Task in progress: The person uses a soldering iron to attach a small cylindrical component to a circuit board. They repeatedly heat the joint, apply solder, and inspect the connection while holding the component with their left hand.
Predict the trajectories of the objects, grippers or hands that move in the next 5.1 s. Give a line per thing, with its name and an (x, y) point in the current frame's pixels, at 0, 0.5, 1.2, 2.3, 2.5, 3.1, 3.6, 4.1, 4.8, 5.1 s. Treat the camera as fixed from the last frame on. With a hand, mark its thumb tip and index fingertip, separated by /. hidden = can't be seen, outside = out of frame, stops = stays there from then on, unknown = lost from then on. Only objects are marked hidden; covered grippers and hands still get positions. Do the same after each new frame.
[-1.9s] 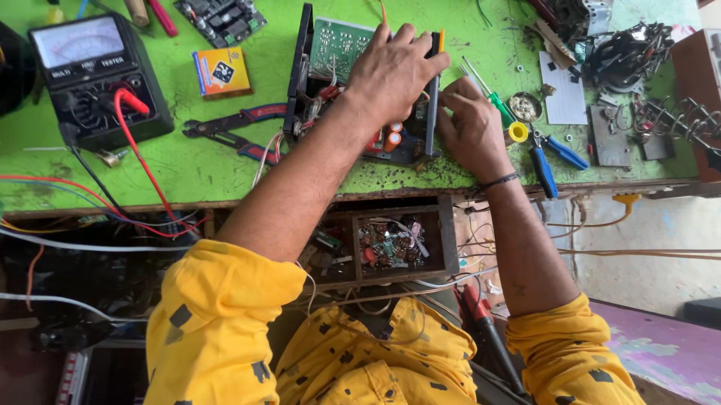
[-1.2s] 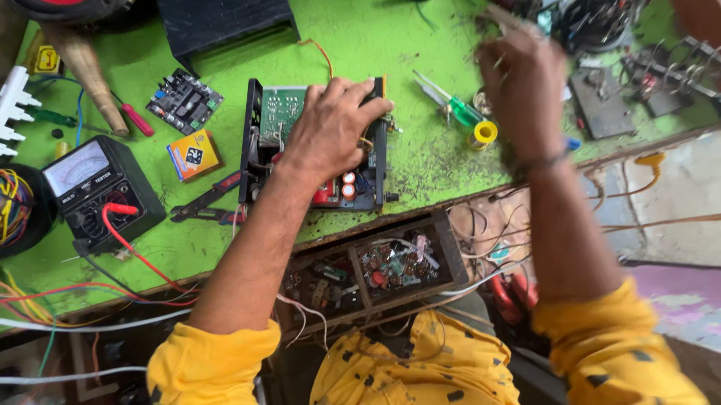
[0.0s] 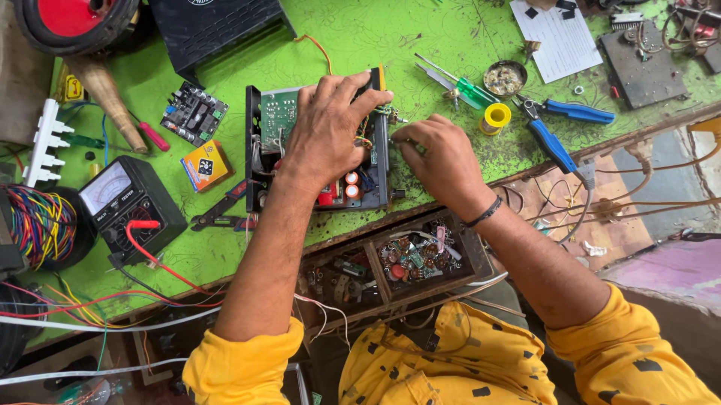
open black amplifier chassis with circuit boards: (319, 144) (322, 147) (316, 151) (313, 152) stops
right hand: (388, 141)/(385, 132) (393, 151)/(395, 136) (387, 153)/(390, 142) (378, 151)/(378, 136) (377, 150)/(377, 135) (373, 154)/(377, 139) (372, 149)/(377, 140) (370, 150)/(373, 141) (375, 154)/(378, 142) (379, 148)/(376, 140)

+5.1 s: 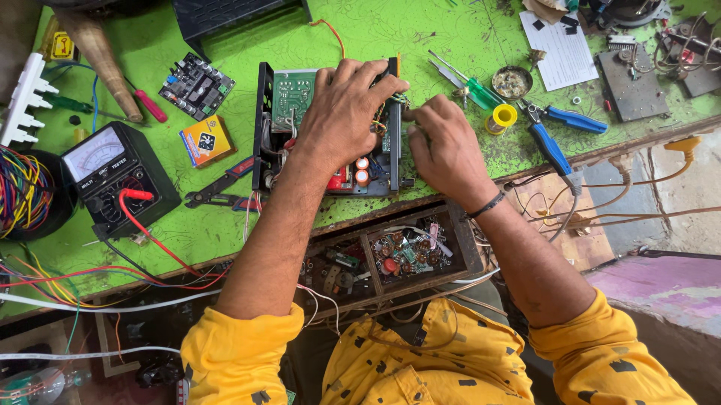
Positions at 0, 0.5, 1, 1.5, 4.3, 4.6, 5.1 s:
open black amplifier chassis with circuit boards: (328, 128) (327, 128) (327, 129) (325, 131) (349, 151) (348, 154) (357, 169)
T-handle socket wrench with blue grip: hidden hidden hidden hidden hidden (658, 199) (525, 238)
left hand: (368, 129)/(406, 80) (369, 129)/(406, 77) (366, 129)/(404, 80) (366, 130)/(403, 80) (392, 172)/(449, 127) (388, 176)/(439, 145) (394, 178)/(438, 132)
right hand: (403, 123)/(401, 115) (417, 129)/(400, 115) (399, 129)/(395, 109) (392, 131)/(392, 112) unknown

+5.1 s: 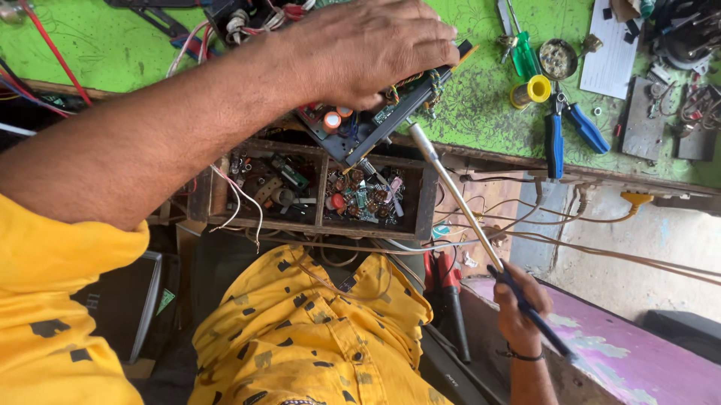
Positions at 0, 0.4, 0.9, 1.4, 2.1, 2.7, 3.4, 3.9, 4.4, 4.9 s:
open black amplifier chassis with circuit boards: (344, 56) (344, 52) (344, 53) (342, 55) (342, 49) (341, 34) (342, 35) (356, 35) stops
T-handle socket wrench with blue grip: (471, 219) (476, 215) (485, 212) (489, 213) (551, 213) (506, 74) outside outside outside outside
small metal potentiometer: hidden hidden hidden hidden hidden hidden hidden (419, 56) (391, 49) (399, 58)
left hand: (381, 92)/(462, 54) (385, 83)/(458, 58) (409, 69)/(456, 61) (405, 72)/(449, 66) (378, 87)/(421, 47) (449, 88)/(450, 63) (436, 49)/outside (404, 74)/(413, 47) (376, 34)/(369, 50) (386, 82)/(370, 82)
right hand: (498, 273)/(505, 253) (505, 267)/(514, 258) (522, 276)/(535, 259) (529, 275)/(536, 256) (573, 305)/(578, 292) (485, 180)/(513, 132) (614, 43)/(599, 6) outside outside (365, 269)/(371, 260)

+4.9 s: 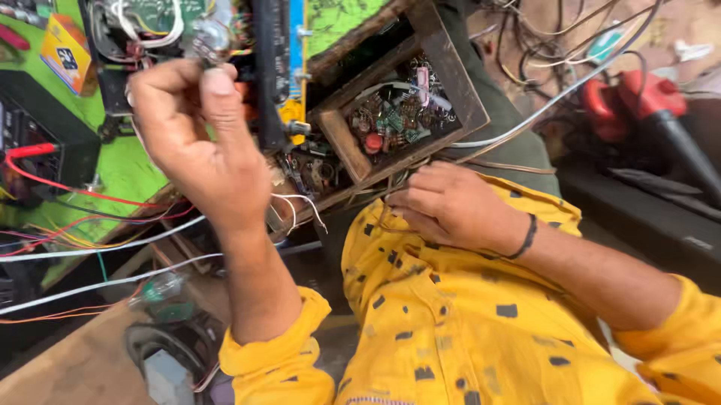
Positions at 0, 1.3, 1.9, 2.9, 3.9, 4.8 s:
small metal potentiometer: (208, 40) (285, 10) outside (358, 124) hidden (372, 171)
left hand: (217, 76)/(214, 86) (281, 43)/(258, 33) (216, 135)/(195, 114) (342, 219)/(335, 209) (363, 160)/(376, 145) (353, 176)/(372, 171)
right hand: (405, 215)/(404, 204) (301, 20)/outside outside (369, 137)/(359, 123) (376, 182)/(361, 149) (382, 183)/(369, 163)

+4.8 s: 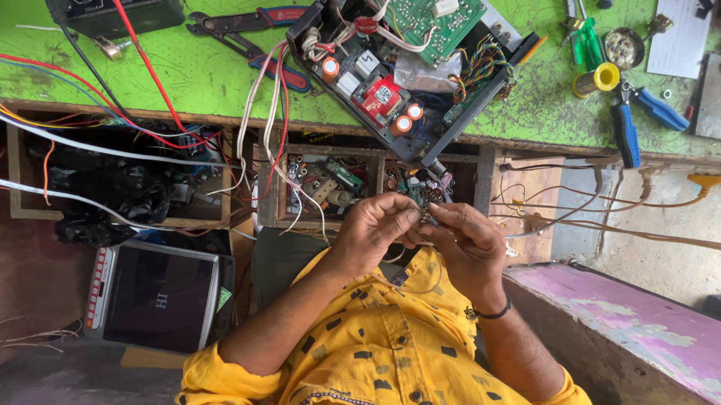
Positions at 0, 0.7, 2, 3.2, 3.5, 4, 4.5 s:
small metal potentiometer: (427, 217) (422, 215) (419, 221) (412, 223) (412, 224) (409, 227) (407, 228)
left hand: (413, 213)/(421, 217) (409, 213)/(418, 213) (404, 218)/(411, 218) (401, 217)/(407, 223) (399, 224)/(404, 226) stops
right hand: (426, 229)/(432, 210) (427, 227)/(430, 210) (423, 232)/(424, 214) (414, 234)/(413, 218) (410, 236)/(410, 216) stops

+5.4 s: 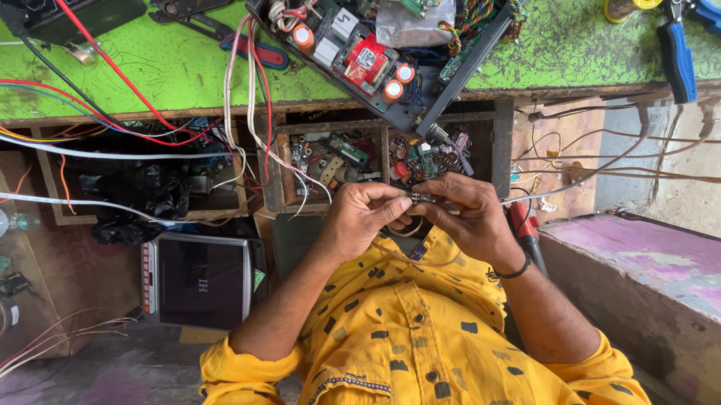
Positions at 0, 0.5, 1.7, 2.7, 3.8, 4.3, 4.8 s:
small metal potentiometer: (418, 199) (416, 199) (417, 200) (417, 200) (413, 202) (426, 200) (486, 165)
left hand: (405, 200)/(414, 203) (402, 201)/(408, 201) (405, 200)/(410, 201) (404, 196)/(410, 200) (402, 198)/(404, 204) (412, 209)/(418, 204) (419, 211)/(420, 195)
right hand: (420, 209)/(419, 191) (417, 211)/(414, 193) (419, 211)/(415, 193) (418, 210)/(414, 193) (415, 213)/(411, 194) (432, 207)/(425, 191) (489, 171)/(497, 156)

